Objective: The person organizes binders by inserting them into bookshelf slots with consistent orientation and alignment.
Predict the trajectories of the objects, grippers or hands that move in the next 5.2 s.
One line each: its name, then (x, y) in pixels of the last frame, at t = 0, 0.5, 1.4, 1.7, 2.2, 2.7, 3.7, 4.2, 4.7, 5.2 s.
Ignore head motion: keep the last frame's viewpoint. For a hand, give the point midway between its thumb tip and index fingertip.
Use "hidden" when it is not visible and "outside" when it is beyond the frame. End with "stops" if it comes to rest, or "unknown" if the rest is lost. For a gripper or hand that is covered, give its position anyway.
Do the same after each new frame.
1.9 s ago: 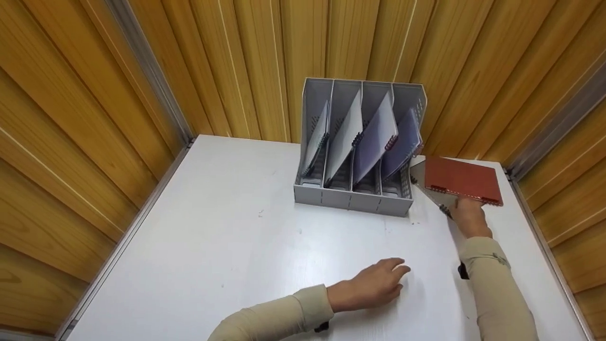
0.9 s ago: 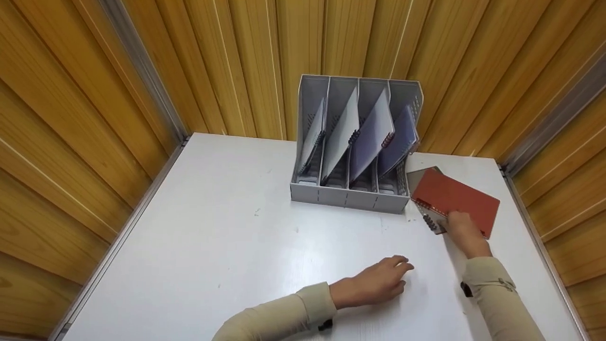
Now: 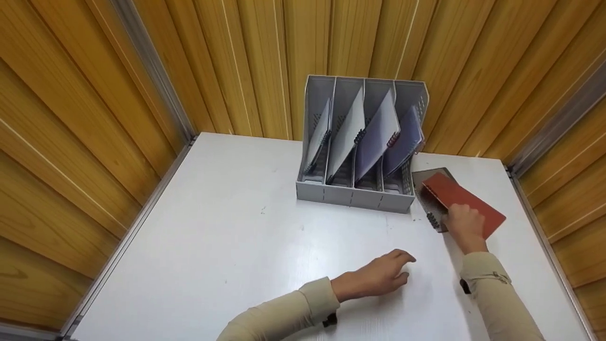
red spiral notebook: (462, 203) (468, 183) (390, 207) (403, 198) (409, 203) (423, 204) (431, 194) (431, 182) (428, 169) (422, 152)
left hand: (417, 269) (421, 255) (407, 223) (406, 219) (414, 225) (328, 188) (307, 180) stops
right hand: (456, 221) (481, 209) (409, 241) (402, 241) (409, 243) (422, 235) (429, 227) (428, 216) (427, 201) (420, 181)

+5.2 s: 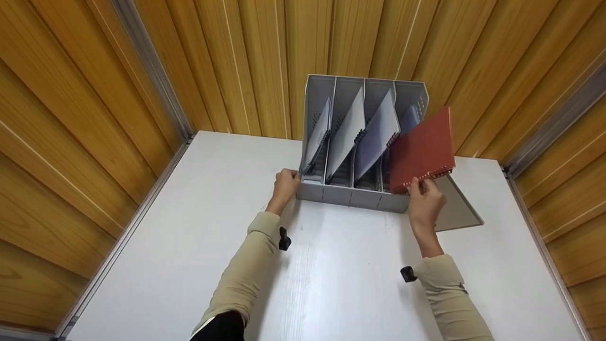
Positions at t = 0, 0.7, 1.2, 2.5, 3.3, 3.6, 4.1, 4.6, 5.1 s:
red spiral notebook: (421, 152) (408, 147) (402, 148) stops
gray-brown spiral notebook: (455, 204) (455, 204) (455, 204) (455, 204) (455, 204) (455, 204) (445, 195) (443, 198) (451, 230)
left hand: (304, 181) (304, 182) (302, 182) (303, 181) (306, 180) (305, 186) (314, 205) (369, 227) (412, 250)
right hand: (420, 181) (405, 171) (399, 171) (410, 164) (435, 214) (440, 218) (437, 215) (437, 228) (451, 261)

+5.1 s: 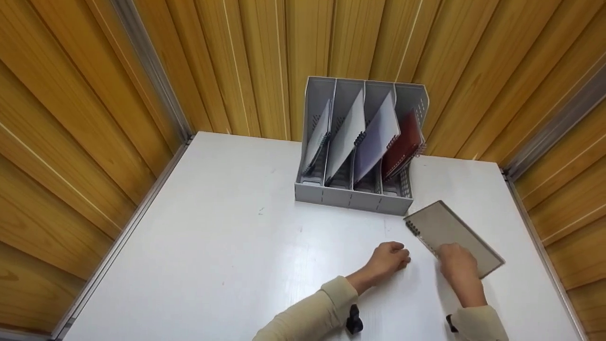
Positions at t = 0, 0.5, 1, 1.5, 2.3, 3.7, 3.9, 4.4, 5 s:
gray-brown spiral notebook: (454, 238) (436, 247) (441, 246) (428, 228) (422, 205) (416, 201) (411, 197) (400, 178) (385, 151)
left hand: (412, 252) (409, 252) (427, 251) (448, 239) (444, 246) (304, 185) stops
right hand: (450, 264) (449, 281) (445, 283) (449, 252) (433, 256) (425, 229) (419, 225) (403, 202) (382, 178)

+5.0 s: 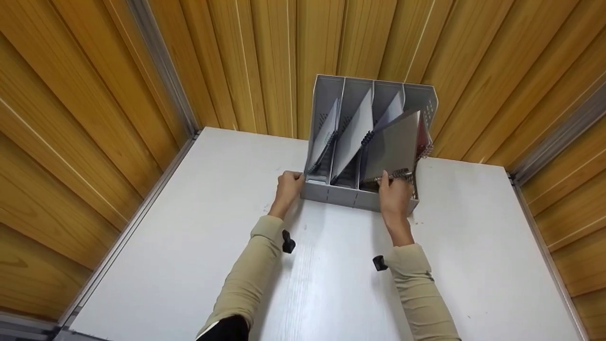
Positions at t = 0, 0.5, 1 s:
gray-brown spiral notebook: (392, 152) (381, 147) (381, 146)
right hand: (389, 178) (372, 177) (377, 168)

